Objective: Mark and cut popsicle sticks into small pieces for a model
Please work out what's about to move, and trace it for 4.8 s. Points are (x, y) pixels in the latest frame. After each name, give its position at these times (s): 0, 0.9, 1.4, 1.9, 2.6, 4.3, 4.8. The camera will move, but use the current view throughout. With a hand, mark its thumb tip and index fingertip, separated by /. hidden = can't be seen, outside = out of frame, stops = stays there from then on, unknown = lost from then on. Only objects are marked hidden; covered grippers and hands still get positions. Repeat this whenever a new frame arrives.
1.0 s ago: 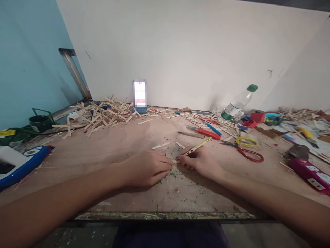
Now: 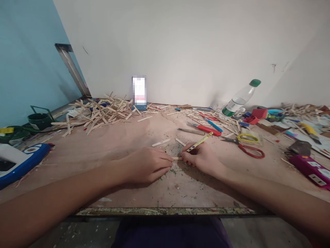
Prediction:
yellow patterned pencil: (199, 143) (199, 143) (198, 143) (201, 140) (178, 159) hidden (183, 146)
red utility knife: (208, 130) (208, 130) (208, 130) (208, 130) (208, 130) (208, 116) (210, 116)
left hand: (172, 168)/(173, 171) (172, 169)/(174, 171) (172, 169)/(174, 172) (172, 169)/(174, 171) (188, 155)/(183, 156) unknown
right hand: (183, 157)/(183, 159) (184, 156)/(184, 157) (183, 157)/(183, 159) (183, 154)/(184, 155) (189, 145)/(182, 142) (209, 116)/(209, 116) (202, 115)/(205, 120)

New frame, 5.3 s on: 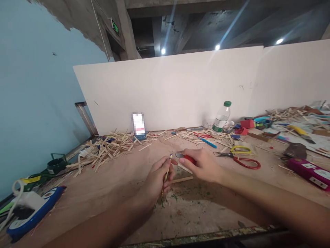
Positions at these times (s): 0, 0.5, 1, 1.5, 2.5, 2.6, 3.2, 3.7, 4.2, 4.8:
yellow patterned pencil: (167, 176) (168, 179) (167, 179) (173, 180) (169, 184) (169, 184) (168, 183) (169, 183) (170, 185) (170, 186)
red utility knife: (188, 158) (187, 162) (187, 163) (198, 145) (188, 164) (188, 164) (187, 162) (193, 153) (188, 163) (188, 164)
left hand: (176, 158)/(175, 167) (178, 161)/(174, 169) (177, 160)/(174, 169) (182, 168)/(181, 178) (178, 165)/(175, 174) (178, 165)/(175, 175) (179, 167)/(175, 178) (179, 164)/(176, 173) (180, 166)/(178, 172) (181, 167)/(179, 172)
right hand: (179, 158)/(184, 163) (177, 163)/(188, 168) (177, 163)/(188, 169) (187, 144)/(199, 153) (178, 164)/(190, 169) (178, 164)/(189, 168) (179, 160)/(189, 165) (183, 153)/(193, 160) (179, 165)/(191, 171) (178, 166)/(190, 170)

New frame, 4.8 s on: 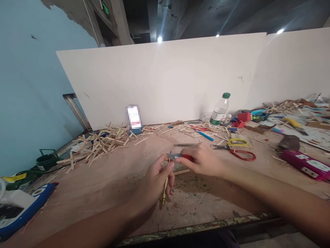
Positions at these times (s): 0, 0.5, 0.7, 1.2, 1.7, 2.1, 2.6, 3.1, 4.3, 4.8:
red utility knife: (185, 158) (185, 157) (187, 150) (186, 157) stops
right hand: (175, 160)/(187, 164) (174, 159)/(186, 162) (178, 150)/(189, 156) (176, 159)/(189, 164) (176, 160)/(188, 165) (175, 159)/(188, 164) (175, 156)/(187, 160) (176, 158)/(189, 162) (175, 159)/(187, 163) (174, 158)/(186, 162)

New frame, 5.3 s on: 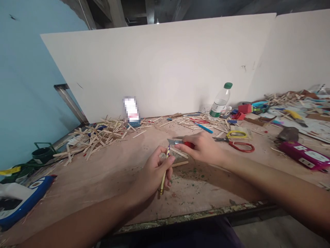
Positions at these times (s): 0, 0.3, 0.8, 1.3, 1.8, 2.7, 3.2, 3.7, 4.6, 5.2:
yellow patterned pencil: (165, 171) (159, 164) (164, 166) (164, 169) (164, 169) (164, 167) (163, 168) (163, 168) (162, 169) (166, 171)
red utility knife: (186, 144) (185, 147) (184, 148) (184, 149) (184, 148) (184, 149) (184, 149) (183, 149) (182, 149) (186, 137)
right hand: (175, 145)/(186, 150) (175, 148)/(187, 152) (174, 151)/(187, 156) (174, 152)/(187, 156) (173, 150)/(185, 153) (173, 152)/(186, 157) (174, 151)/(186, 155) (172, 150)/(185, 153) (172, 150)/(185, 152) (177, 137)/(190, 144)

